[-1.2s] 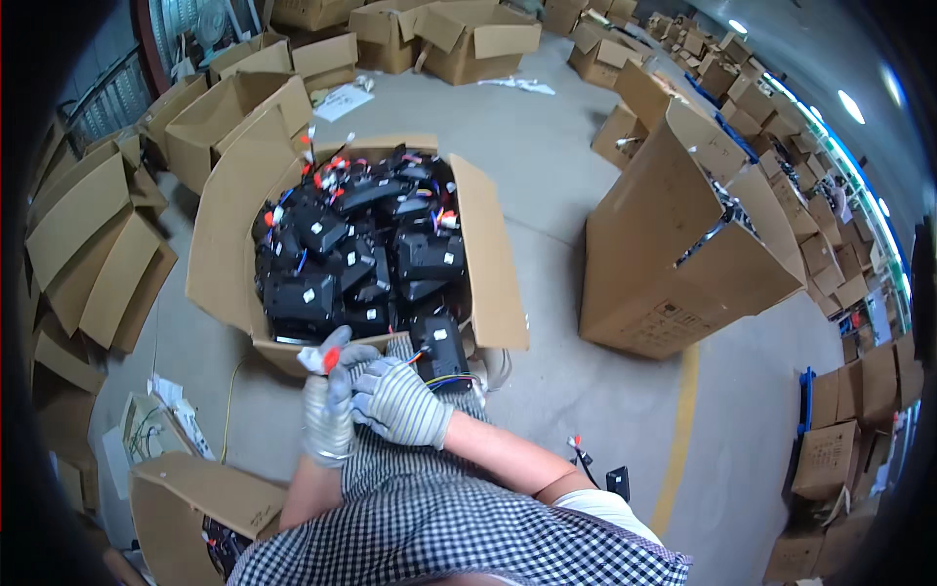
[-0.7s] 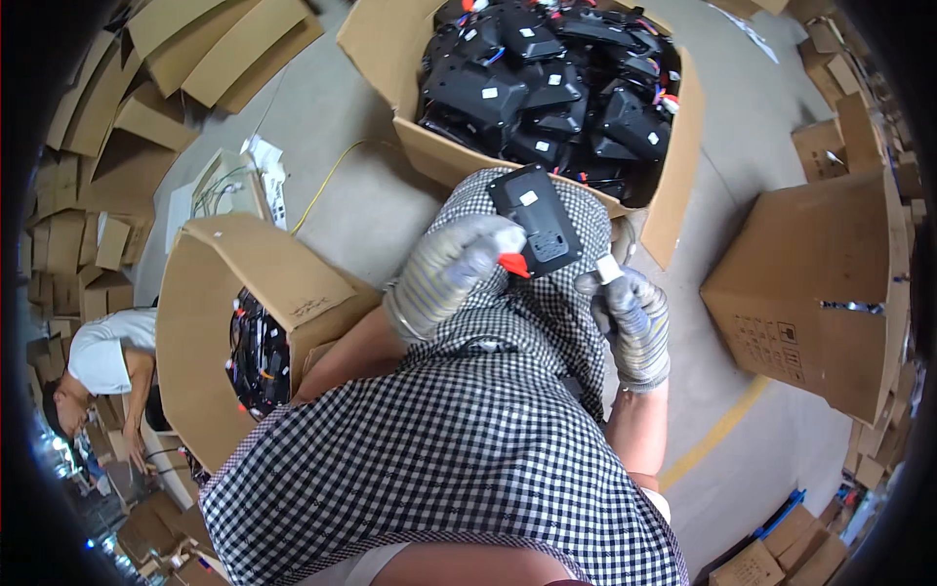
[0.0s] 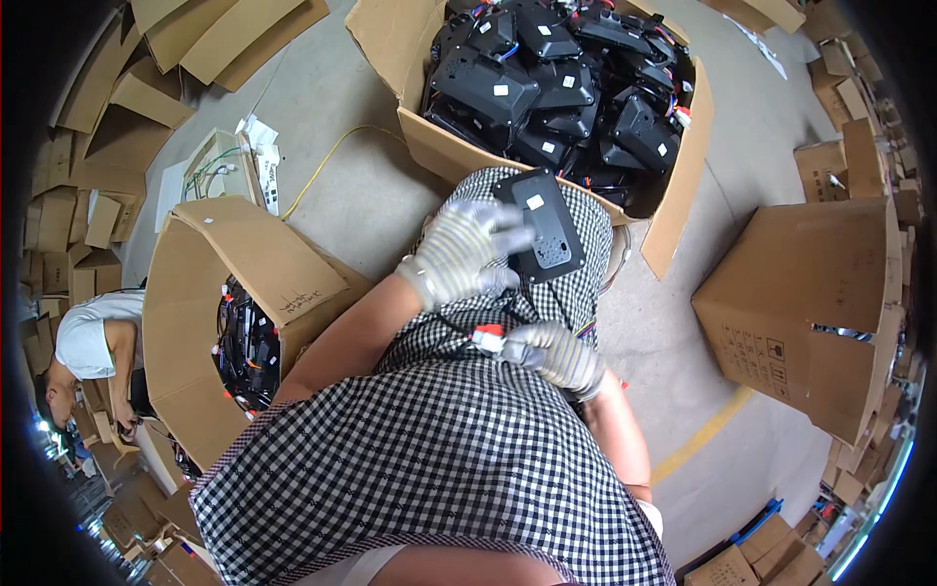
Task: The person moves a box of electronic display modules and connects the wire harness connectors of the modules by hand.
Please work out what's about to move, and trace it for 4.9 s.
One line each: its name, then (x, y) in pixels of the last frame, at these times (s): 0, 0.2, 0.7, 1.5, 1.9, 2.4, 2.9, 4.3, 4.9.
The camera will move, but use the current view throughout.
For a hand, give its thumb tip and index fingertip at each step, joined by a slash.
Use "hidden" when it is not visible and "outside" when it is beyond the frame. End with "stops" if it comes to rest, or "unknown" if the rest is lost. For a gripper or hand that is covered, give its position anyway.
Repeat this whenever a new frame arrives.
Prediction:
black display module with wire harness: (539, 224) (537, 224) (431, 184) (229, 314) hidden hidden hidden hidden hidden
black display module with wire harness: hidden hidden hidden hidden hidden outside (535, 26) (551, 167) (559, 164)
test cable with white connector: (508, 349) (505, 349) (500, 344) (546, 265) (547, 220) (554, 216) (551, 208) (619, 269) (590, 305)
left hand: (520, 261)/(529, 233) (512, 235)/(526, 217) (393, 204)/(421, 162) (182, 305)/(182, 289) (429, 45)/(423, 20) (576, 31)/(556, 19) (588, 38)/(573, 33) (598, 210)/(613, 199) (568, 305)/(585, 284)
right hand: (505, 353)/(501, 355) (499, 349)/(494, 353) (500, 349)/(503, 358) (549, 278)/(548, 286) (549, 232)/(557, 223) (548, 227)/(557, 210) (550, 221)/(559, 207) (615, 278)/(600, 272) (605, 313)/(583, 322)

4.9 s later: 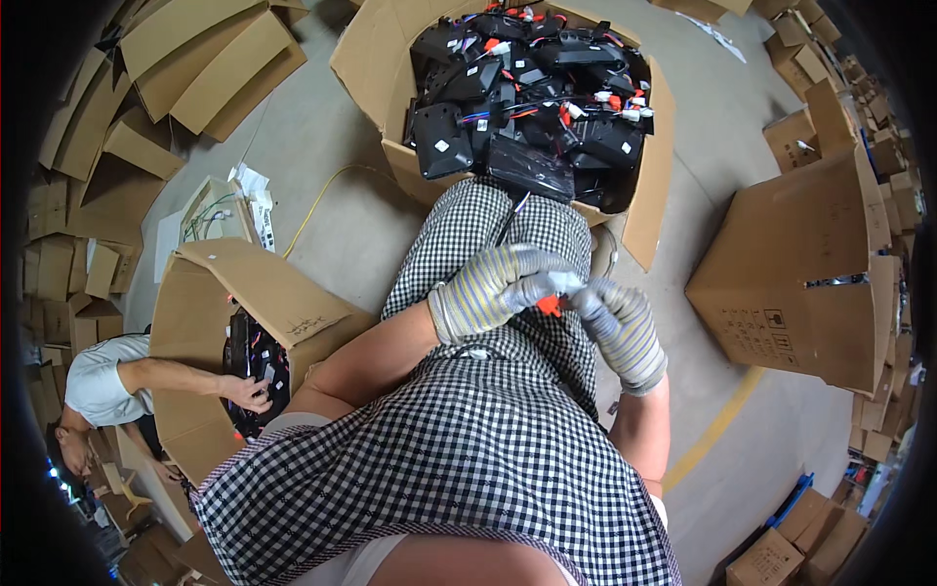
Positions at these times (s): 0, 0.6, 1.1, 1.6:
black display module with wire harness: (530, 168) (516, 187) (516, 178) (530, 181)
test cable with white connector: (575, 289) (515, 340) (508, 321) (485, 327)
left hand: (555, 290)/(569, 272) (506, 343)/(521, 332) (511, 339)/(524, 313) (512, 335)/(518, 320)
right hand: (589, 291)/(572, 307) (525, 340)/(520, 360) (579, 257)/(577, 281) (572, 58)/(555, 60)

